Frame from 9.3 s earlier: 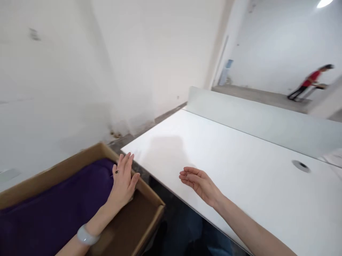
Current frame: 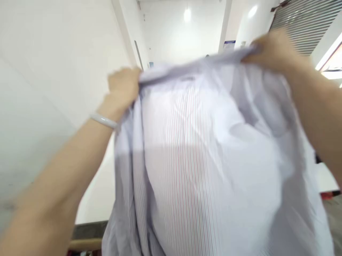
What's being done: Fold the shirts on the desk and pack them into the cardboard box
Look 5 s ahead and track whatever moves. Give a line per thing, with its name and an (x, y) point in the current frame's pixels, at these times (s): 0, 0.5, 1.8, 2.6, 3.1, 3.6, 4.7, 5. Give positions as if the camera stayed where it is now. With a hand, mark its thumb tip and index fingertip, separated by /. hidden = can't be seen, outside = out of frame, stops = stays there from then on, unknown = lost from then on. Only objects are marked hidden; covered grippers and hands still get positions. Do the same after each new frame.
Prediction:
lavender striped button-up shirt: (208, 174) (189, 165) (179, 152) (185, 159) (187, 157) (187, 157) (186, 156) (193, 154)
left hand: (136, 81)/(139, 77) (161, 118)/(163, 117) (150, 117)/(150, 116) (152, 160)/(149, 162) (96, 148)/(99, 145) (115, 157)/(117, 152) (118, 140)/(119, 140) (184, 170)/(185, 159)

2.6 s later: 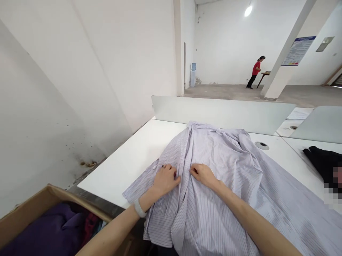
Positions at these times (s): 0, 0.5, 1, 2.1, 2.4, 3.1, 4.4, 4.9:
lavender striped button-up shirt: (214, 188) (216, 188) (215, 187) (215, 186) (226, 187) (225, 192) hidden (219, 184)
left hand: (179, 175)/(176, 176) (140, 147)/(142, 146) (149, 160)/(151, 155) (158, 147)/(158, 147) (214, 203)/(216, 190) (189, 241)/(196, 211) unknown
right hand: (191, 171)/(194, 176) (194, 170)/(196, 175) (195, 170)/(197, 175) (199, 162)/(201, 168) (211, 151)/(206, 157) (214, 161)/(210, 153) unknown

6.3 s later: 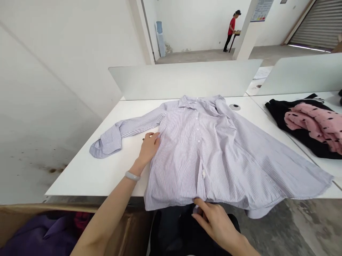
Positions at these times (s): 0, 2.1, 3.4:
left hand: (159, 139)/(160, 134) (195, 120)/(194, 119) (197, 124)/(194, 119)
right hand: (194, 215)/(191, 207) (205, 213)/(209, 229) (329, 186)/(331, 186)

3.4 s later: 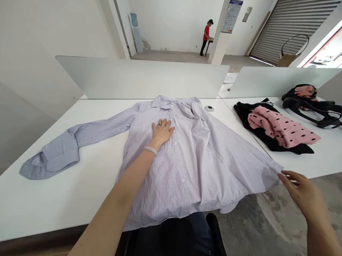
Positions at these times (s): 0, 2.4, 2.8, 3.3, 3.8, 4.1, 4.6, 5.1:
lavender striped button-up shirt: (179, 156) (171, 154) (170, 155) (170, 158) (172, 152) stops

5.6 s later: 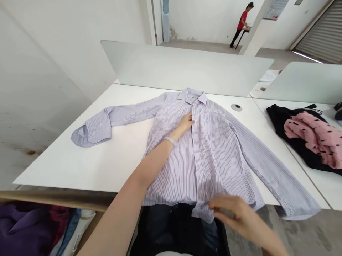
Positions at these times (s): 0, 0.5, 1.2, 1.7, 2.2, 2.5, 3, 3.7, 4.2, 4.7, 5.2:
lavender striped button-up shirt: (194, 147) (193, 150) (199, 145) (199, 146) (199, 143) (199, 142) (198, 142) (197, 147) (196, 149) (193, 149) (194, 146)
left hand: (196, 122)/(198, 115) (194, 121)/(196, 114) (196, 123)/(200, 120) (196, 124)/(199, 119) (193, 105)/(195, 105) (195, 107)/(196, 101) (195, 107)/(195, 103) (199, 115)/(200, 112) (197, 115)/(200, 111) (197, 115)/(200, 111) (187, 106)/(187, 102)
right hand: (213, 213)/(208, 214) (204, 100)/(201, 97) (187, 102)/(188, 99) (198, 99)/(197, 100) (199, 97)/(197, 101) (201, 99)/(199, 101) (198, 98)/(197, 100) (207, 114)/(207, 117) (255, 140)/(258, 137) (277, 119)/(273, 119) (223, 111)/(222, 107)

